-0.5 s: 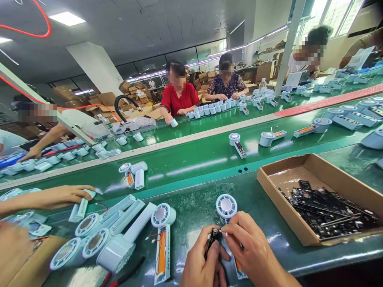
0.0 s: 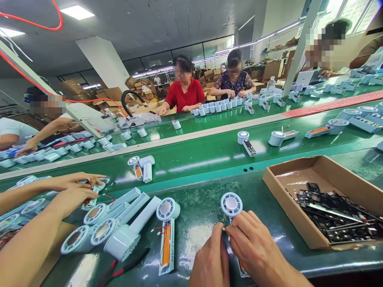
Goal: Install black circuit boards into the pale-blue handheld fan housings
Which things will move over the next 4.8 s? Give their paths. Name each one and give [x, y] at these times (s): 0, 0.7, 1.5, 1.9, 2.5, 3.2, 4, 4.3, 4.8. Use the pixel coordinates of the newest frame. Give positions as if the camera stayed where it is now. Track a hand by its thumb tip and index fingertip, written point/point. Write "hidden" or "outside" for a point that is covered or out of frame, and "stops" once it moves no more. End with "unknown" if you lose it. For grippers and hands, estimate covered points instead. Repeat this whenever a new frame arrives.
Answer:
left hand: [219, 243]/[221, 224] [224, 234]/[226, 228] [221, 236]/[221, 228] unknown
right hand: [233, 232]/[233, 247] [234, 227]/[226, 225] [231, 234]/[227, 244] [229, 234]/[227, 239] [227, 234]/[229, 243] [249, 244]/[237, 247] [239, 229]/[231, 235] [237, 232]/[232, 242] [237, 233]/[231, 242]

